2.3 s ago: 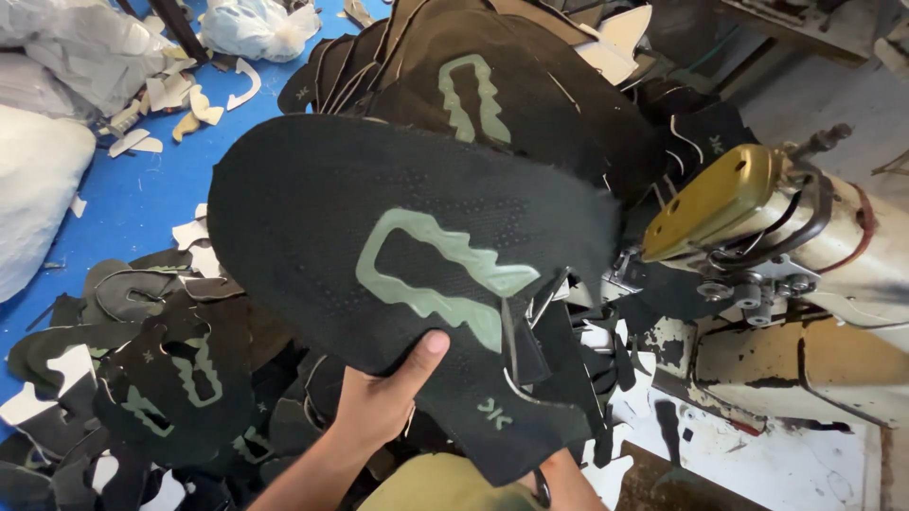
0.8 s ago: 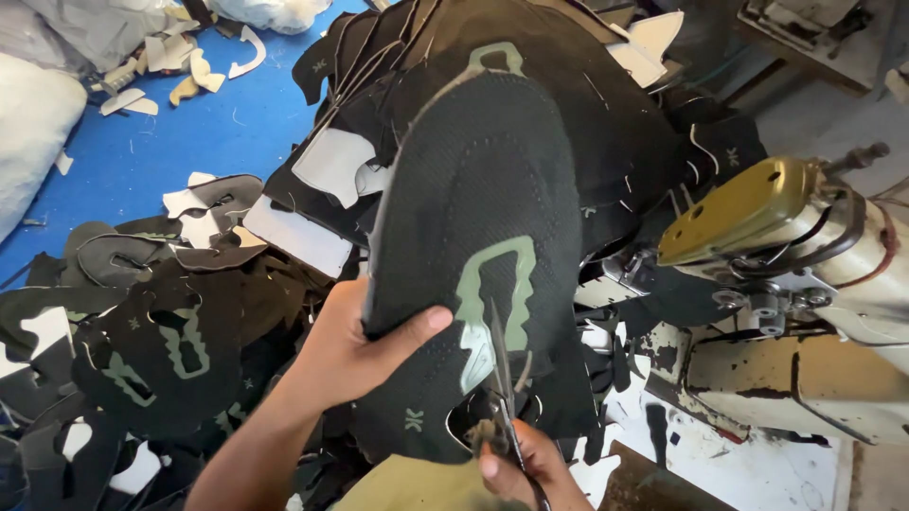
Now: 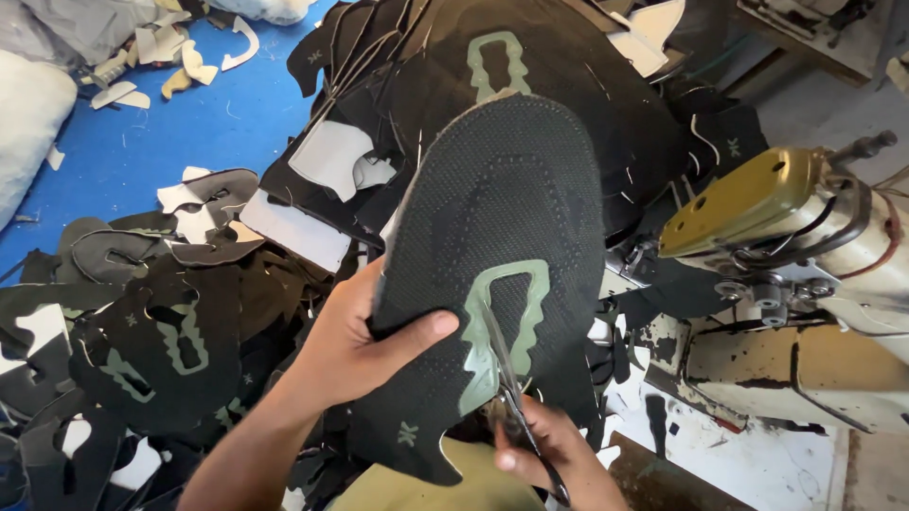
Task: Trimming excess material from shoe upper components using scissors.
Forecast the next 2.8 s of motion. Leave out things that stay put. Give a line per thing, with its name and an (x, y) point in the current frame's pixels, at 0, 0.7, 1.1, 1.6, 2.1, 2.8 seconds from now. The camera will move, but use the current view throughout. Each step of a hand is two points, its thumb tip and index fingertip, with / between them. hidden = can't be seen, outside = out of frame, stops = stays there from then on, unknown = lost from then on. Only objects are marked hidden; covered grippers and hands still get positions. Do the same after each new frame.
metal scissors: (513, 397) (532, 406) (522, 399) (525, 408) (528, 407) (529, 400)
black shoe upper with green trim: (490, 284) (500, 299) (491, 307) (494, 332) (498, 331) (504, 326)
left hand: (451, 327)/(452, 283) (470, 347)/(468, 318) (461, 343)/(462, 305) (474, 369)/(482, 335) (459, 362)/(466, 307) (453, 352)/(458, 309)
right hand: (497, 455)/(497, 436) (494, 438)/(493, 415) (503, 447)/(507, 450) (505, 458)/(487, 403) (514, 460)/(486, 378) (509, 449)/(490, 398)

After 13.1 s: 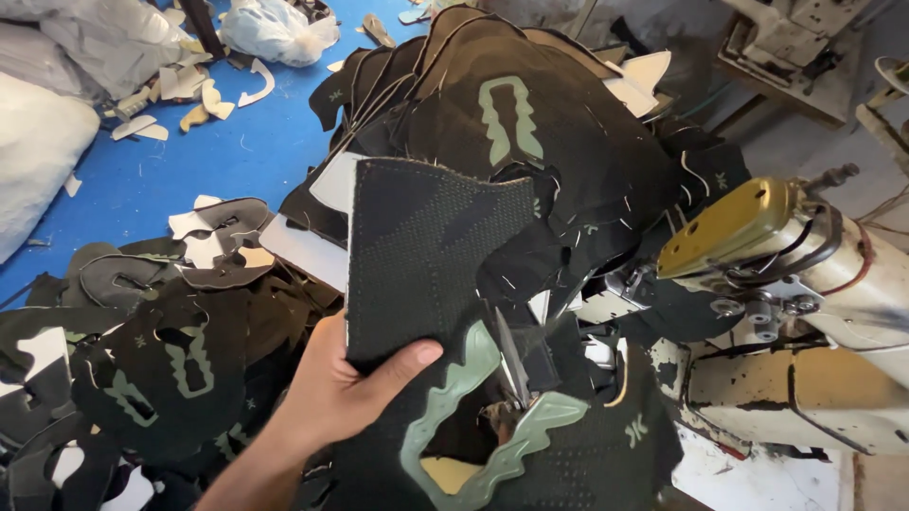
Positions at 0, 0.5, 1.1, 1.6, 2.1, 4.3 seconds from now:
metal scissors: hidden hidden (505, 433) (504, 408) (585, 390) hidden
black shoe upper with green trim: (462, 390) (458, 391) (324, 371) (243, 366) (170, 362) (170, 362)
black shoe upper with green trim: (514, 121) (514, 121) (514, 121) (514, 121) (564, 116) (401, 239)
left hand: (428, 352)/(424, 338) (422, 356)/(416, 325) (311, 399)/(300, 362) (221, 256)/(147, 229) (497, 168)/(443, 89) (440, 329)/(436, 303)

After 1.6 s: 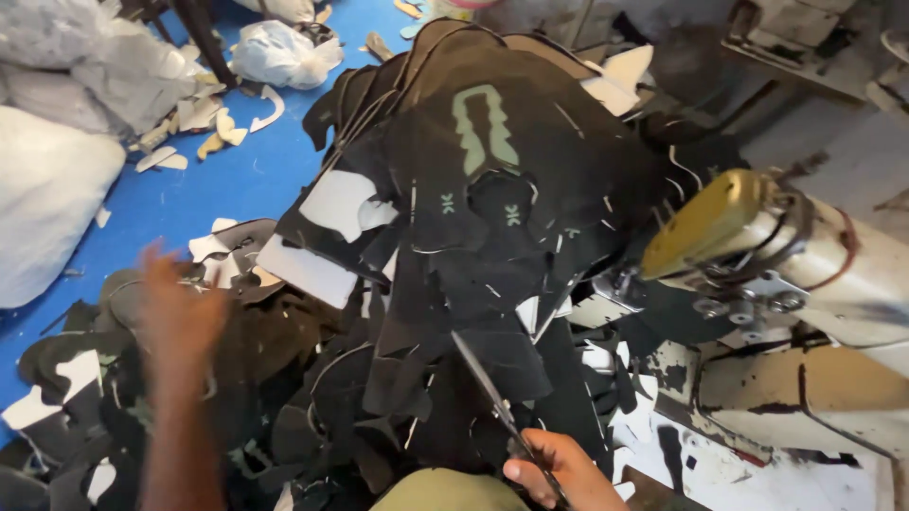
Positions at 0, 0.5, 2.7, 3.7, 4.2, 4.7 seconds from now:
metal scissors: (504, 414) (585, 397) hidden hidden hidden (518, 335)
black shoe upper with green trim: (259, 372) (197, 367) stops
black shoe upper with green trim: (490, 131) (539, 118) (370, 247) (393, 246) (413, 251) (402, 255)
left hand: (229, 267)/(165, 244) (489, 174)/(426, 99) (421, 334)/(419, 308) (437, 338)/(443, 316) (447, 336)/(452, 319) (435, 334)/(440, 318)
right hand: (506, 469)/(526, 479) (592, 461)/(556, 459) unknown

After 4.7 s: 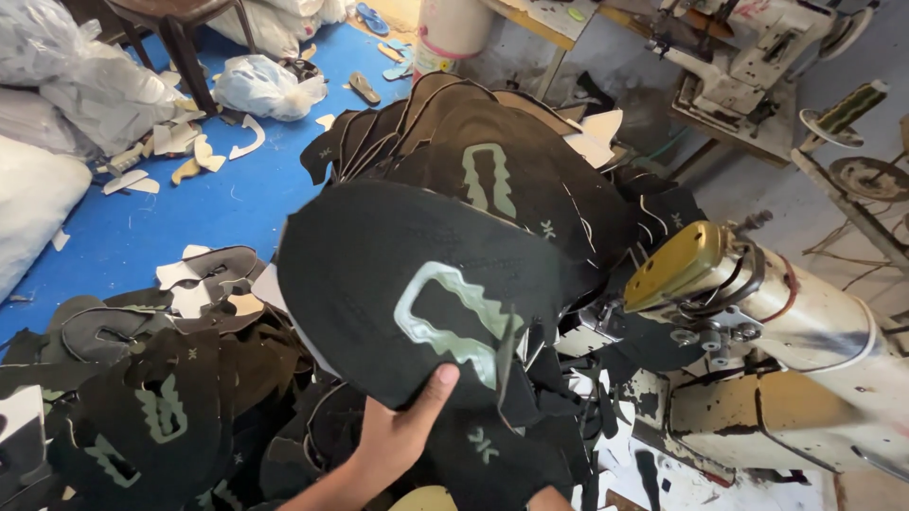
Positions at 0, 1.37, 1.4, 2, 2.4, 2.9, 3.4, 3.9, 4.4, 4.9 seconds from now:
metal scissors: (506, 369) (487, 431) (484, 431) (492, 432) (492, 444) (496, 426) (487, 434) (497, 431) (498, 408) (494, 397)
black shoe upper with green trim: (426, 301) (450, 322) (450, 322) (459, 343) (476, 363) (465, 343) (456, 356) (470, 365) (470, 343) (478, 355)
left hand: (445, 373)/(446, 357) (418, 367)/(420, 336) (416, 367)/(417, 337) (433, 385)/(434, 357) (439, 392)/(445, 352) (442, 386)/(437, 374) (428, 374)/(427, 327) (444, 383)/(446, 348) (431, 372)/(430, 333) (438, 381)/(437, 355)
right hand: (455, 493)/(453, 459) (472, 493)/(480, 491) (471, 492)/(482, 493) (470, 492)/(477, 488) (474, 503)/(473, 470) (473, 483)/(462, 457) (474, 488)/(477, 477) (474, 473)/(463, 423) (490, 467)/(461, 407) (486, 468)/(452, 403)

